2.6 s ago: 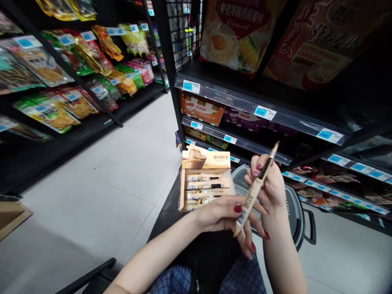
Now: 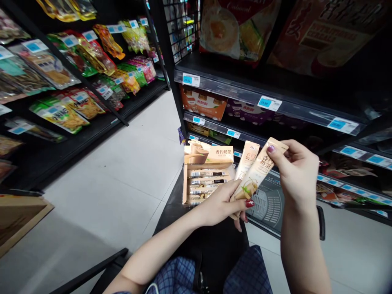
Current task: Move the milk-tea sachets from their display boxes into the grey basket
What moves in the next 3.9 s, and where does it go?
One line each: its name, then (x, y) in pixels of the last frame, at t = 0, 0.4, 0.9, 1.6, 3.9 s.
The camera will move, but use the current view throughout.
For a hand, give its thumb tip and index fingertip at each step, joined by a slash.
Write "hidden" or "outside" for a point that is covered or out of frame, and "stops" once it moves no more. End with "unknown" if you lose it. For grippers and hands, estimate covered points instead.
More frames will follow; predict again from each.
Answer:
beige milk-tea sachet: (246, 163) hidden hidden (218, 140) (238, 152)
beige milk-tea sachet: (258, 173) (285, 185) (285, 177) (220, 139) (247, 154)
left hand: (255, 205)/(253, 194) (253, 210)/(251, 211) (257, 208)/(250, 201) (226, 178)/(230, 163) (240, 180)/(238, 188)
right hand: (268, 146)/(270, 149) (312, 155)/(304, 158) (308, 151)/(301, 156) (256, 153)/(253, 152) (235, 167)/(239, 159)

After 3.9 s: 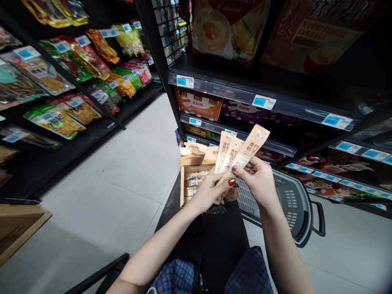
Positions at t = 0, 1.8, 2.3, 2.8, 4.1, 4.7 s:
beige milk-tea sachet: (222, 154) (280, 167) (256, 181) (246, 168) hidden hidden
beige milk-tea sachet: (232, 155) (281, 167) (256, 181) (246, 168) hidden hidden
beige milk-tea sachet: (246, 153) (282, 168) (256, 181) (246, 168) hidden hidden
beige milk-tea sachet: hidden hidden hidden hidden (244, 182) (247, 172)
left hand: (236, 180)/(235, 188) (230, 182)/(224, 160) (209, 185)/(208, 178) (207, 184)/(206, 180) (253, 191)/(253, 193) (252, 193)/(253, 191)
right hand: (230, 168)/(234, 159) (257, 174)/(249, 173) (246, 186)/(246, 188) unknown

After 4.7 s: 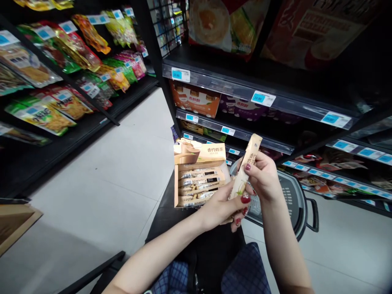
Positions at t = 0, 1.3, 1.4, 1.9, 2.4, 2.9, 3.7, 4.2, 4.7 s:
beige milk-tea sachet: (244, 171) (234, 181) (234, 181) hidden hidden hidden hidden hidden hidden
beige milk-tea sachet: hidden hidden hidden (232, 175) (270, 191) (266, 183) (258, 169) (262, 192) (235, 180)
left hand: (250, 195)/(251, 192) (206, 186)/(200, 179) (203, 182)/(201, 178) (240, 185)/(237, 185) (260, 222)/(268, 217) (266, 218)/(263, 201) (257, 202)/(258, 203) (196, 177)/(201, 174) (198, 176)/(199, 175)
right hand: (243, 165)/(241, 160) (248, 177)/(248, 180) (246, 180)/(245, 184) (256, 170)/(249, 167) (280, 167)/(273, 175) (263, 161)/(261, 175) (261, 165)/(258, 165) (263, 183)/(264, 192) unknown

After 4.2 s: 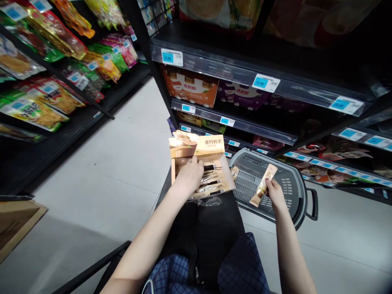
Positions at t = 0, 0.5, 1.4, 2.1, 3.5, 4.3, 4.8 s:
beige milk-tea sachet: (263, 185) (235, 174) hidden hidden hidden hidden hidden
beige milk-tea sachet: hidden hidden (248, 170) (269, 179) (235, 173) hidden hidden
beige milk-tea sachet: hidden hidden hidden hidden hidden (216, 156) (250, 170)
beige milk-tea sachet: hidden hidden hidden hidden hidden (207, 151) (229, 173)
left hand: (194, 171)/(199, 167) (196, 171)/(197, 169) (253, 197)/(248, 190) (262, 212)/(259, 201) (202, 181)/(198, 172) (203, 161)/(204, 160) (232, 177)/(232, 172)

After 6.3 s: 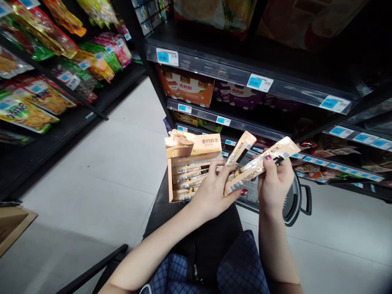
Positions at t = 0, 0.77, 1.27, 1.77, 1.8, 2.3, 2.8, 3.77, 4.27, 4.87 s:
beige milk-tea sachet: (238, 154) (232, 195) (212, 152) (234, 160) (235, 160) (242, 166) (239, 165) (235, 176) (235, 176) hidden
left hand: (240, 189)/(236, 169) (244, 181)/(249, 182) (217, 160)/(218, 149) (230, 170)/(235, 170) (231, 171)/(235, 172) (237, 177)/(237, 185) (243, 188)/(243, 201) (199, 195)/(202, 185) unknown
right hand: (266, 156)/(266, 154) (251, 170)/(253, 166) unknown

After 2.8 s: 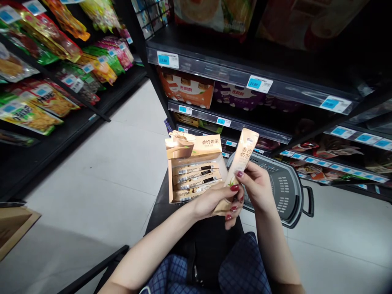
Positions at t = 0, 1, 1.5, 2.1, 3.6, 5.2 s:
beige milk-tea sachet: (239, 166) (236, 177) (236, 177) hidden hidden hidden
beige milk-tea sachet: hidden hidden hidden (230, 176) (251, 165) (236, 172)
beige milk-tea sachet: hidden hidden hidden (217, 172) (227, 181) (214, 173)
beige milk-tea sachet: hidden hidden hidden (209, 172) (221, 173) (222, 177)
left hand: (243, 189)/(243, 202) (199, 196)/(203, 186) unknown

